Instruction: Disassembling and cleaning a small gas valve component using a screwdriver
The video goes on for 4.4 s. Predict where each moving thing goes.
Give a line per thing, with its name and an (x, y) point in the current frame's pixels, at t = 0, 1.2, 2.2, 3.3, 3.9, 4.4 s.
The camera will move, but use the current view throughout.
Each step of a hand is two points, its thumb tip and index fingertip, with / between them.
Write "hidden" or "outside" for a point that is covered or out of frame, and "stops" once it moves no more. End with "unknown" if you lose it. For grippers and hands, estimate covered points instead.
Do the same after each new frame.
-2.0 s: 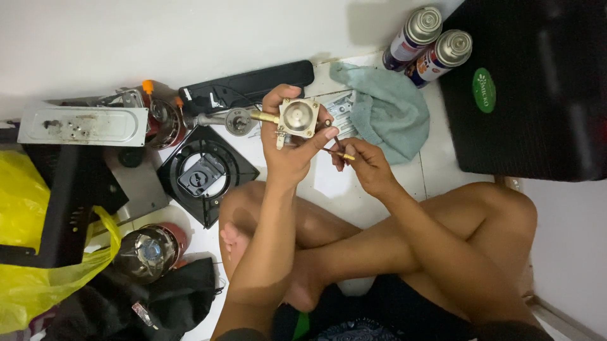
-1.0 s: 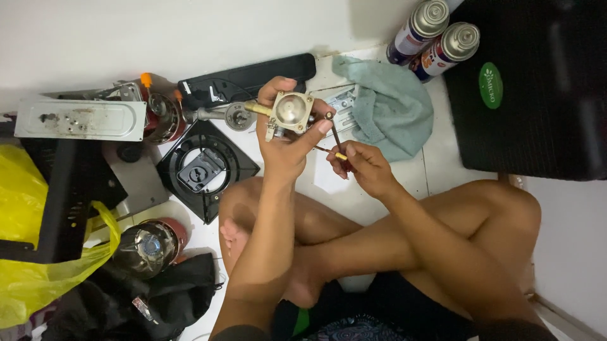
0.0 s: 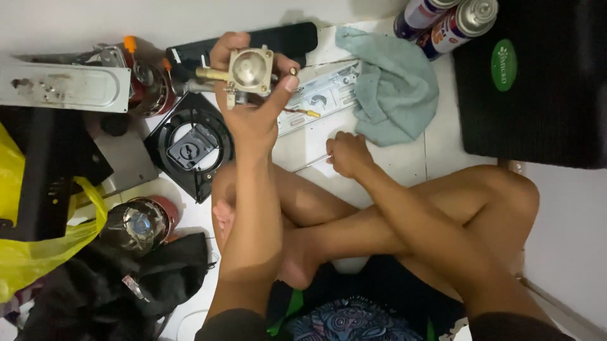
metal gas valve with brass stem and copper tube: (249, 72) (346, 106) (304, 83) (229, 63) (228, 62) (242, 73)
red-handled screwdriver: (322, 158) (329, 161) (329, 161) (329, 161) (329, 161) (340, 168)
small dark screw: (293, 71) (372, 130) (366, 122) hidden hidden hidden
left hand: (295, 82)/(244, 38) (364, 139)/(363, 87) (329, 114)/(320, 58) (268, 82)/(233, 32) (258, 85)/(231, 29) (203, 69)/(264, 44)
right hand: (332, 158)/(333, 156) (377, 129)/(373, 125) (367, 129)/(370, 118) (310, 113)/(307, 112) (330, 144)/(328, 133) (351, 172)/(359, 174)

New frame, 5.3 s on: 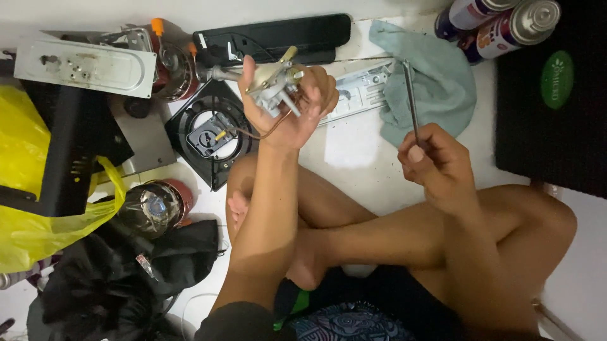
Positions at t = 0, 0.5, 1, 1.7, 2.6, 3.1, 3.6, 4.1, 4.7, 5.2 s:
metal gas valve with brass stem and copper tube: (274, 83) (308, 75) (325, 55) (333, 67) (337, 65) (339, 67) (343, 71) (330, 62) (332, 49) (361, 64)
red-handled screwdriver: (415, 128) (400, 125) (400, 122) (441, 89) (424, 88) stops
left hand: (244, 62)/(310, 98) (270, 56)/(350, 68) (333, 97)/(336, 18) (360, 82)/(331, 33) (353, 81)/(329, 39) (356, 81)/(330, 38) (364, 82)/(336, 40) (356, 70)/(322, 33) (320, 63)/(316, 9) (373, 96)/(334, 22)
right hand: (411, 152)/(406, 152) (394, 152)/(392, 150) (395, 146)/(392, 148) (419, 120)/(413, 127) (404, 122)/(404, 126) stops

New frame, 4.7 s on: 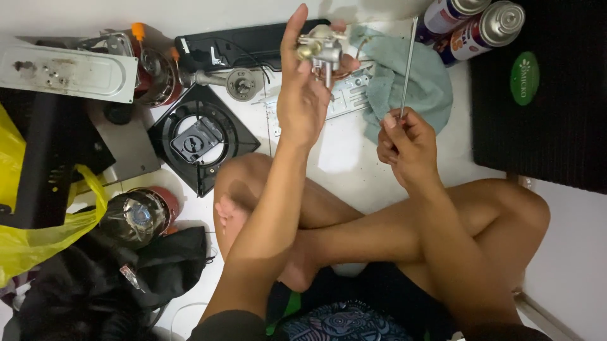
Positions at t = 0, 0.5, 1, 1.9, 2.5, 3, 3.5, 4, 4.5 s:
metal gas valve with brass stem and copper tube: (321, 49) (351, 64) (332, 64) (301, 58) (306, 62) (311, 58) (314, 58) (314, 63) (309, 66)
red-handled screwdriver: (405, 87) (406, 87) (404, 89) (342, 153) (343, 153) (347, 152) (358, 150) (354, 153) (351, 155)
left hand: (310, 63)/(303, 11) (363, 96)/(324, 23) (351, 90)/(326, 28) (279, 55)/(290, 32) (290, 61)/(298, 41) (278, 52)/(313, 37) (276, 53)/(315, 37) (285, 55)/(307, 39) (281, 60)/(300, 38)
right hand: (389, 121)/(389, 121) (390, 122)/(389, 123) (388, 124)/(391, 131) (355, 180)/(339, 193) (355, 177)/(339, 192) (359, 172)/(341, 189) (373, 164)/(352, 188) (369, 169)/(348, 191) (369, 173)/(348, 196)

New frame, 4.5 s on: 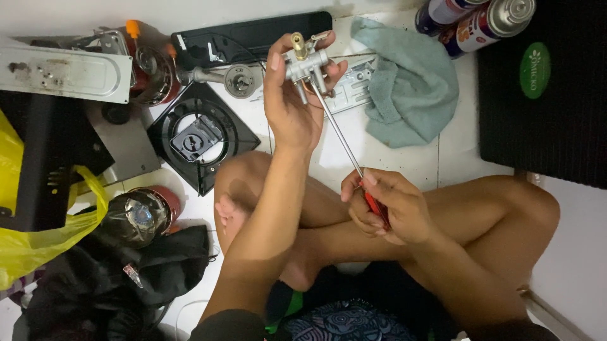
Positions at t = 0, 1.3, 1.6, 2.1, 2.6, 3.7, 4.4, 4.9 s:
red-handled screwdriver: (350, 156) (351, 153) (352, 154) (348, 151) (346, 153) (354, 144) stops
left hand: (276, 60)/(296, 37) (285, 63)/(294, 44) (294, 67)/(303, 46) (304, 66)/(300, 42) (299, 71)/(298, 47) (274, 68)/(293, 43) (281, 72)/(290, 53) (280, 69)/(291, 53)
right hand: (369, 175)/(348, 197) (364, 177)/(350, 195) (361, 176)/(350, 190) (366, 162)/(360, 194) (359, 171)/(358, 199) (374, 161)/(360, 182) (369, 167)/(365, 183) (365, 167)/(361, 178)

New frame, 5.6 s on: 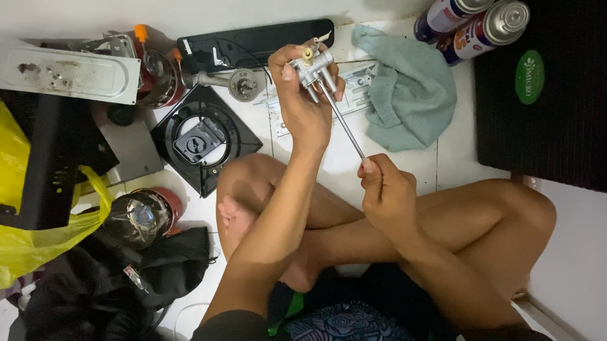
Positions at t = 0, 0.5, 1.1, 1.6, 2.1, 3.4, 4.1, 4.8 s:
metal gas valve with brass stem and copper tube: (312, 65) (308, 59) (304, 63) (307, 72) (308, 69) (325, 75) (326, 74) (307, 64)
red-handled screwdriver: (356, 145) (361, 135) (345, 148) (343, 153) (345, 149) (343, 155) (344, 155) (341, 148)
left hand: (289, 68)/(299, 56) (286, 66)/(295, 46) (293, 71)/(288, 53) (297, 75)/(294, 62) (298, 72)/(294, 61) (317, 76)/(315, 65) (314, 75)/(314, 64) (297, 67)/(293, 54)
right hand: (367, 162)/(362, 175) (366, 156)/(380, 157) (367, 171)/(350, 185) (355, 180)/(349, 195) (351, 169)/(347, 186) (326, 180)/(349, 193) (329, 173)/(344, 192) (357, 155)/(341, 185)

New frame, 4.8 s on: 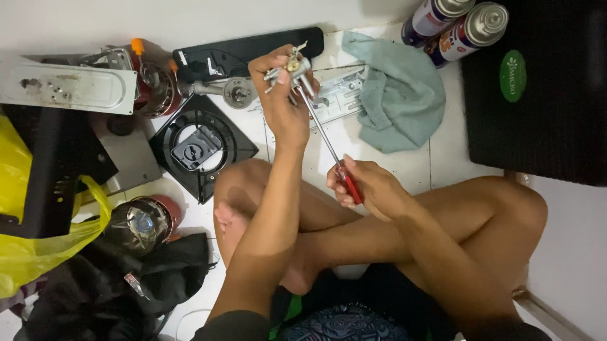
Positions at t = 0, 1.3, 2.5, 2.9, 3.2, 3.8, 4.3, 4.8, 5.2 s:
metal gas valve with brass stem and copper tube: (294, 69) (291, 74) (321, 81) (299, 71) (282, 74) (299, 90) (310, 87) (313, 87) (317, 81)
red-handled screwdriver: (331, 149) (330, 152) (342, 155) (337, 146) (336, 154) (335, 174) (336, 164) (338, 162) (338, 156)
left hand: (285, 73)/(281, 60) (281, 78)/(277, 68) (315, 87)/(312, 75) (292, 78)/(286, 65) (269, 77)/(266, 64) (281, 86)/(284, 79) (294, 80)/(299, 77) (296, 80)/(301, 76) (304, 78)/(307, 70)
right hand: (347, 155)/(333, 185) (340, 169)/(341, 194) (326, 174)/(340, 195) (340, 168)/(340, 178) (357, 176)/(342, 183) (335, 212)/(356, 220) (324, 193)/(350, 215) (325, 186)/(345, 212) (326, 184)/(347, 205)

